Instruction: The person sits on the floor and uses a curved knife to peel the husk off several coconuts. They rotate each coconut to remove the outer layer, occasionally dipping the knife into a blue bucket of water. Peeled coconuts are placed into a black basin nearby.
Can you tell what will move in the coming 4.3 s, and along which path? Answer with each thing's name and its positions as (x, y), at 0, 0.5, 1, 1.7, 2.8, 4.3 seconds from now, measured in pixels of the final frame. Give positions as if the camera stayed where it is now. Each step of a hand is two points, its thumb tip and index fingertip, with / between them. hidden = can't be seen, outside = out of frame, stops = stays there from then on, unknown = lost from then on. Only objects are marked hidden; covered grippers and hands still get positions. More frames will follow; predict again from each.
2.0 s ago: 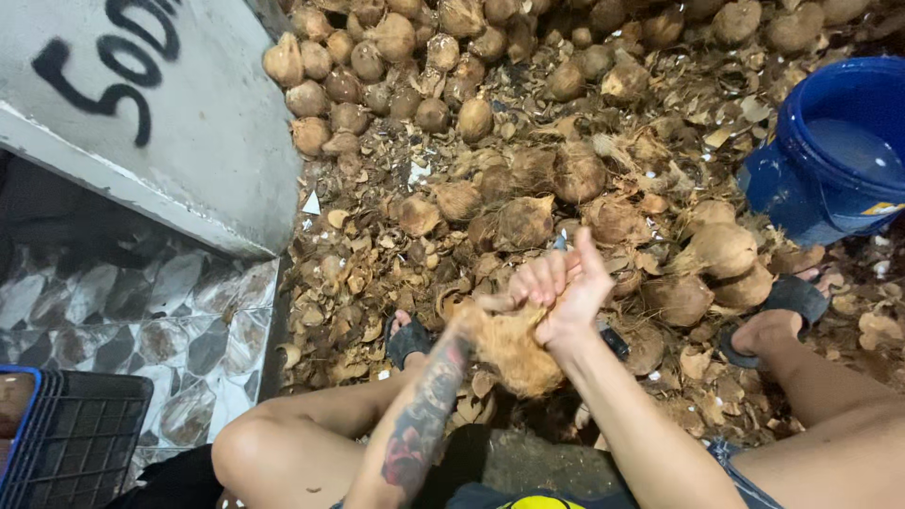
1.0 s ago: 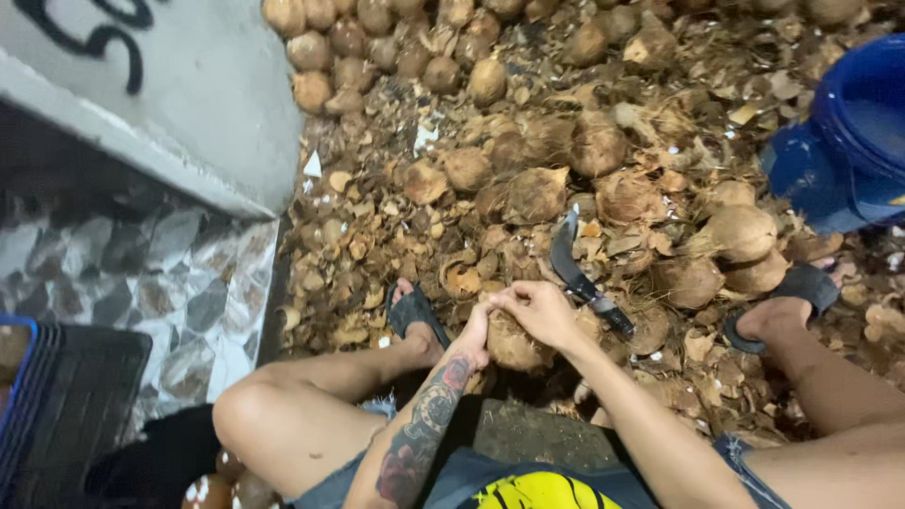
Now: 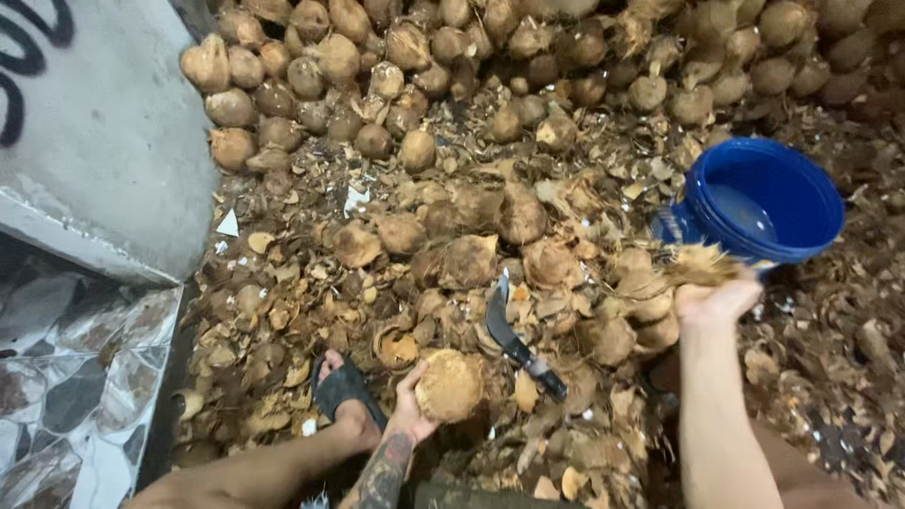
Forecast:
coconut with fibrous brown shell: (448, 386) (432, 381) (426, 363) (433, 380) (439, 369) (430, 381)
curved knife with black handle: (512, 344) (512, 344) (530, 350) outside (495, 470) outside
left hand: (426, 369)/(450, 366) (408, 369)/(431, 365) (393, 338)/(423, 331) (408, 360)/(434, 359) (416, 345)/(448, 355) (404, 361)/(435, 367)
right hand: (744, 263)/(735, 242) (560, 279)/(550, 290) (520, 382)/(540, 366) (506, 507)/(503, 504) outside (508, 499)/(508, 504)

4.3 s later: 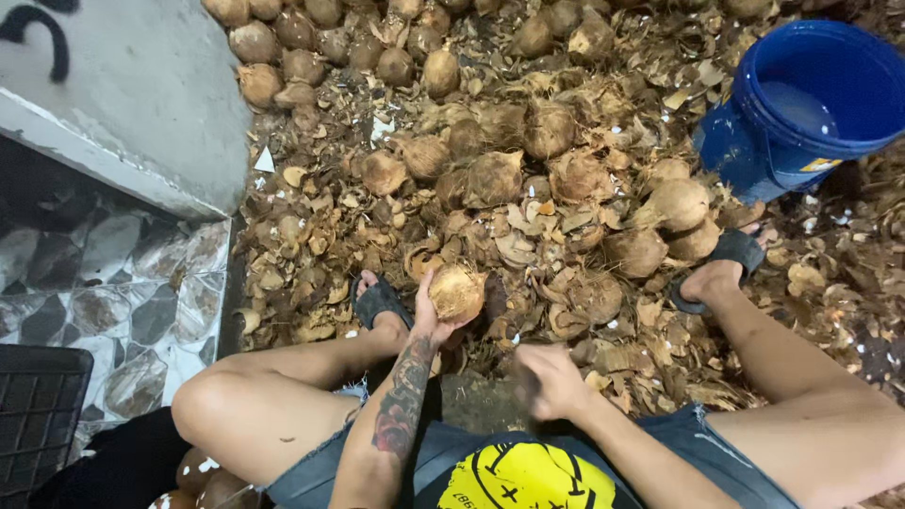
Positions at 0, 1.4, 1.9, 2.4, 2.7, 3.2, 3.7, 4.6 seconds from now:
coconut with fibrous brown shell: (457, 294) (476, 288) (462, 298) (460, 295) (460, 306) (457, 304) (463, 304) (447, 289)
curved knife with black handle: (527, 379) (511, 364) (640, 424) (555, 362) (552, 340) (501, 344) (592, 433) (538, 361)
left hand: (431, 275)/(461, 282) (456, 263)/(473, 258) (439, 278)/(472, 284) (438, 277)/(461, 282) (454, 300)/(454, 277) (443, 282)/(466, 288) (445, 285)/(463, 286) (411, 266)/(441, 261)
right hand: (527, 386)/(526, 390) (493, 397)/(500, 401) (680, 298)/(692, 295) (688, 301)/(694, 305) (690, 299)/(696, 289) (688, 299)/(702, 302) (529, 390)/(527, 397) (526, 387)/(535, 402)

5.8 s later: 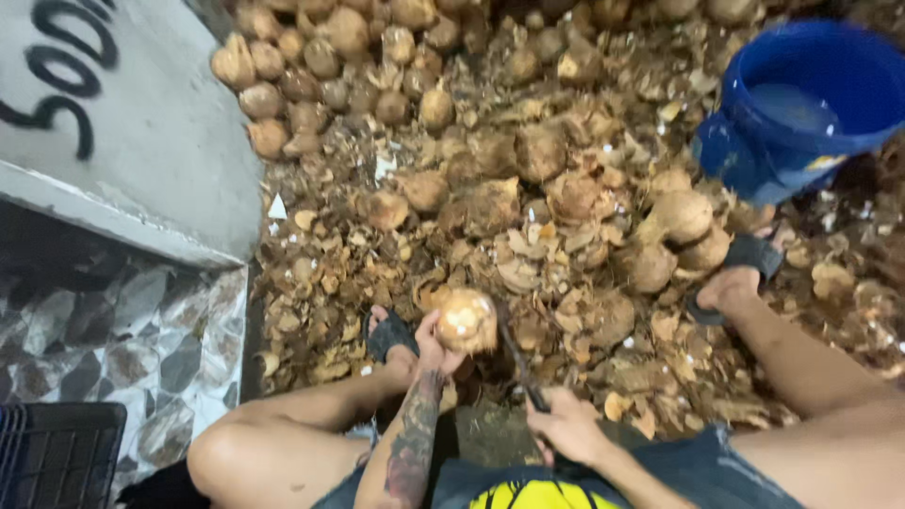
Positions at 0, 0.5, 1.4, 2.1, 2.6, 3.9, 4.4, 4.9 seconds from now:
coconut with fibrous brown shell: (465, 321) (467, 328) (469, 325) (468, 321) (470, 330) (467, 335) (473, 342) (468, 331)
curved knife with black handle: (523, 375) (544, 384) (563, 422) (540, 390) (514, 371) (607, 466) (629, 433) (576, 367)
left hand: (444, 317)/(464, 306) (440, 315)/(464, 308) (453, 317)/(470, 312) (444, 314)/(468, 306) (458, 320)/(473, 316) (440, 318)/(465, 316) (449, 321)/(477, 322) (437, 311)/(471, 310)
right hand: (531, 433)/(540, 436) (547, 428)/(553, 430) (544, 419)/(545, 427) (540, 429)/(545, 431) (529, 426)/(535, 431) (548, 447)/(548, 436) (551, 421)/(554, 432) (545, 413)/(550, 415)

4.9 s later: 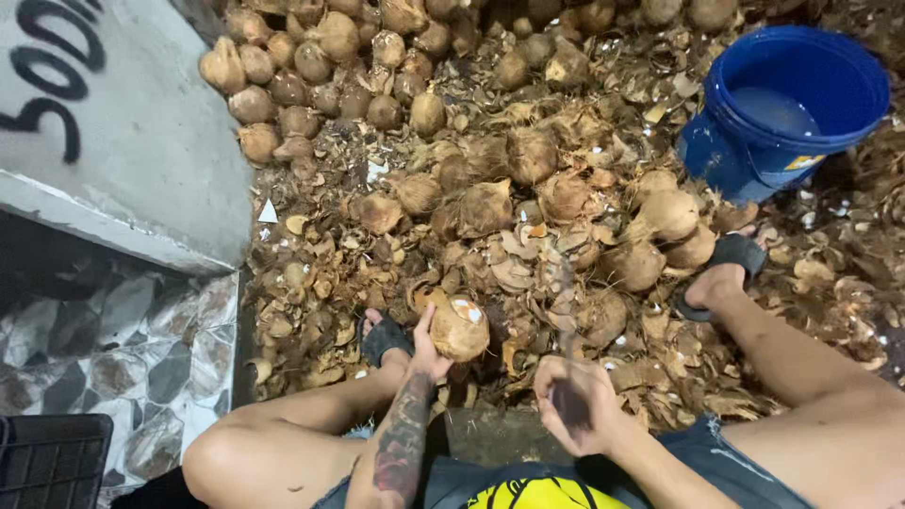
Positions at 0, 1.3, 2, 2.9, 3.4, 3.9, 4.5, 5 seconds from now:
curved knife with black handle: (568, 361) (625, 435) (508, 364) (617, 413) (580, 366) (567, 336) (573, 357) (540, 340)
left hand: (429, 310)/(463, 309) (451, 313)/(464, 312) (434, 310)/(460, 301) (429, 311)/(455, 310) (435, 315)/(458, 311) (419, 302)/(458, 298) (440, 302)/(466, 318) (437, 304)/(473, 305)
right hand: (538, 405)/(544, 408) (529, 399)/(532, 404) (527, 422)/(519, 420) (538, 401)/(551, 412) (545, 403)/(556, 408) (556, 385)/(568, 393) (561, 407)/(566, 406) (569, 401)/(570, 399)

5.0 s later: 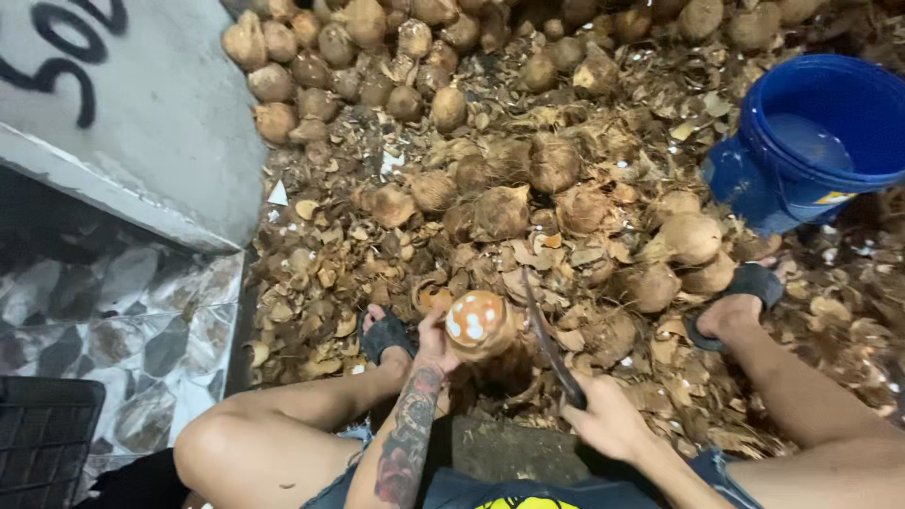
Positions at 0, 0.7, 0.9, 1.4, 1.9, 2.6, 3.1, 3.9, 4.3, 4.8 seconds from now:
curved knife with black handle: (549, 346) (554, 361) (512, 369) (583, 453) (608, 461) (542, 386) (590, 341) (510, 369) (634, 442) (575, 359)
left hand: (446, 298)/(482, 303) (461, 304)/(470, 297) (460, 304)/(466, 300) (457, 303)/(479, 310) (452, 302)/(474, 306) (467, 312)/(482, 322) (444, 307)/(468, 305) (450, 307)/(474, 313) (443, 304)/(471, 311) (441, 303)/(469, 306)
right hand: (572, 412)/(573, 410) (535, 419)/(540, 425) (546, 418)/(544, 413) (545, 416)/(548, 420) (549, 423)/(547, 423) (552, 429)/(546, 429) (532, 422)/(543, 427) (550, 435)/(545, 397) (556, 440)/(563, 433) (547, 404)/(554, 414)

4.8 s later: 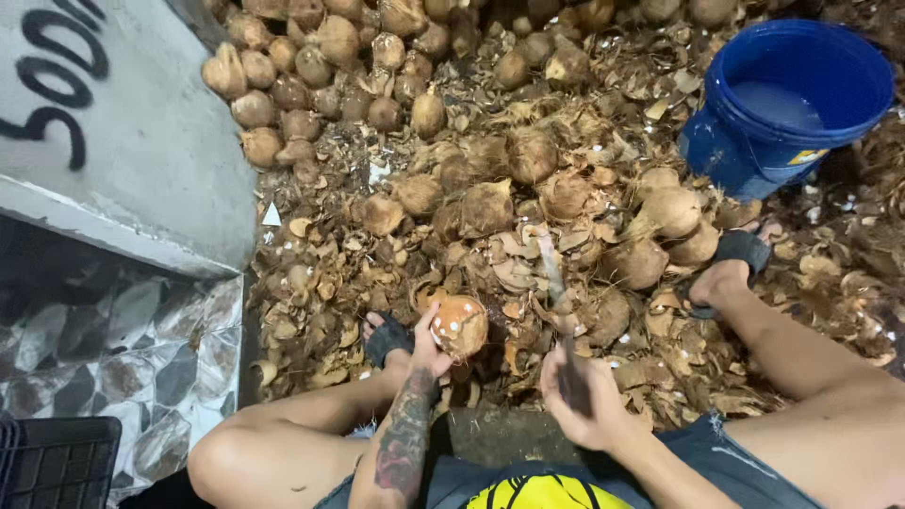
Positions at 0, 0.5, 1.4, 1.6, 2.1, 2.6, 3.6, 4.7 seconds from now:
coconut with fibrous brown shell: (458, 325) (456, 317) (456, 319) (461, 320) (466, 329) (464, 322) (467, 306) (462, 316)
curved knife with black handle: (564, 339) (551, 328) (574, 330) (497, 357) (576, 445) (628, 414) (507, 358) (545, 342)
right hand: (542, 386)/(551, 395) (550, 390)/(556, 390) (540, 394)/(545, 402) (537, 414)/(524, 409) (535, 410)/(535, 413) (544, 421)/(553, 406) (536, 416)/(534, 415) (558, 400)/(556, 400)

